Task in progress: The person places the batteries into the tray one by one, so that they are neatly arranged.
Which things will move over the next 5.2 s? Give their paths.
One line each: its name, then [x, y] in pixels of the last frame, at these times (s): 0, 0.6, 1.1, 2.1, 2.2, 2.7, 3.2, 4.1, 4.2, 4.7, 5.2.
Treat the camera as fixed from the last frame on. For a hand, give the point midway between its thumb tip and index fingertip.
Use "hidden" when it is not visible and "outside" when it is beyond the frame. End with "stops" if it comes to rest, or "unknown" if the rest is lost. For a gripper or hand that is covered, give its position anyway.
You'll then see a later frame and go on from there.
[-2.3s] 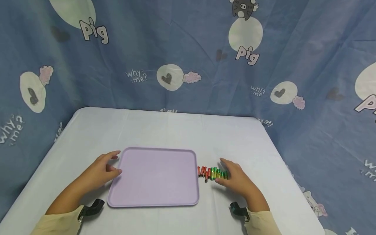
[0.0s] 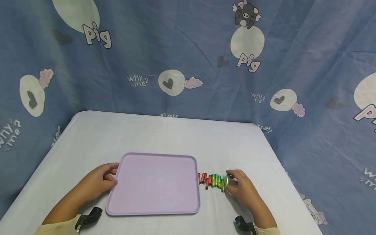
green and gold battery: [227, 180] [216, 177] [208, 178] [191, 179] [190, 178] [183, 176] [178, 175] [165, 172] [163, 172] [157, 172] [153, 170]
right hand: [219, 179] [208, 177] [201, 177] [185, 178] [184, 178] [178, 176] [171, 174] [159, 173] [157, 173] [151, 172] [147, 170]

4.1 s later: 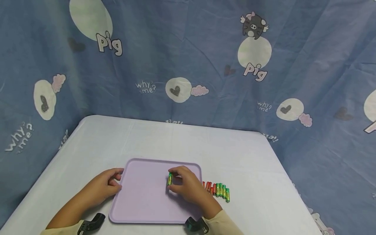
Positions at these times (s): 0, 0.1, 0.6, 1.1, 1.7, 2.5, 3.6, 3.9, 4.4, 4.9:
green and gold battery: [170, 179] [169, 179] [163, 178] [159, 176] [154, 174] [143, 176] [134, 176] [133, 176] [130, 176] [126, 176]
right hand: [164, 179] [162, 179] [156, 178] [152, 176] [147, 173] [136, 177] [128, 176] [126, 176] [123, 176] [120, 176]

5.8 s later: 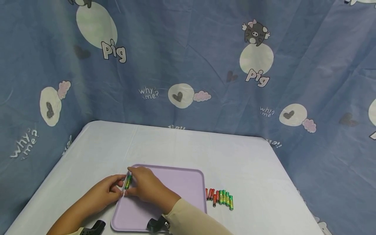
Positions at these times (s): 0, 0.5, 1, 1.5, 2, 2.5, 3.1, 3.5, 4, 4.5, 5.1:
right hand: [122, 178] [131, 180] [145, 178] [159, 174] [171, 172] [180, 172] [189, 173] [198, 174] [209, 179] [215, 185] [217, 192]

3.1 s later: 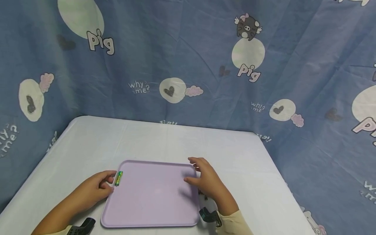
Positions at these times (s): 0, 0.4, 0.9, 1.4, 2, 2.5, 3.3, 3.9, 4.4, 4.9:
green and gold battery: [222, 195] [222, 195] [222, 195] [222, 195] [222, 195] [222, 195] [222, 195] [225, 195] [225, 191] [224, 188]
right hand: [181, 168] [190, 169] [201, 174] [207, 180] [209, 187] [207, 191] [210, 194] [214, 194] [214, 191] [214, 186]

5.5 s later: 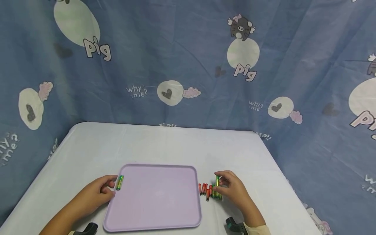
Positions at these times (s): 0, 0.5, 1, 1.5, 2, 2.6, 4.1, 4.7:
green and gold battery: [217, 181] [206, 178] [196, 178] [188, 177] [180, 174] [172, 175] [154, 177] [146, 180]
right hand: [208, 181] [197, 178] [187, 179] [180, 177] [171, 174] [164, 176] [146, 179] [138, 182]

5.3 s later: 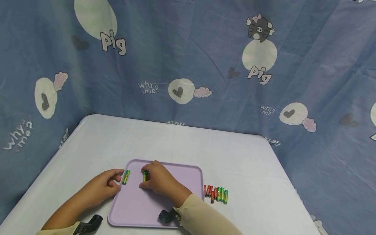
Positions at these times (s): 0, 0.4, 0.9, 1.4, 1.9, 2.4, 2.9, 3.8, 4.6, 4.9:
green and gold battery: [145, 176] [139, 175] [133, 174] [129, 176] stops
right hand: [136, 179] [131, 178] [125, 177] [122, 179] [121, 178] [122, 177] [134, 179] [169, 178] [197, 177] [208, 178]

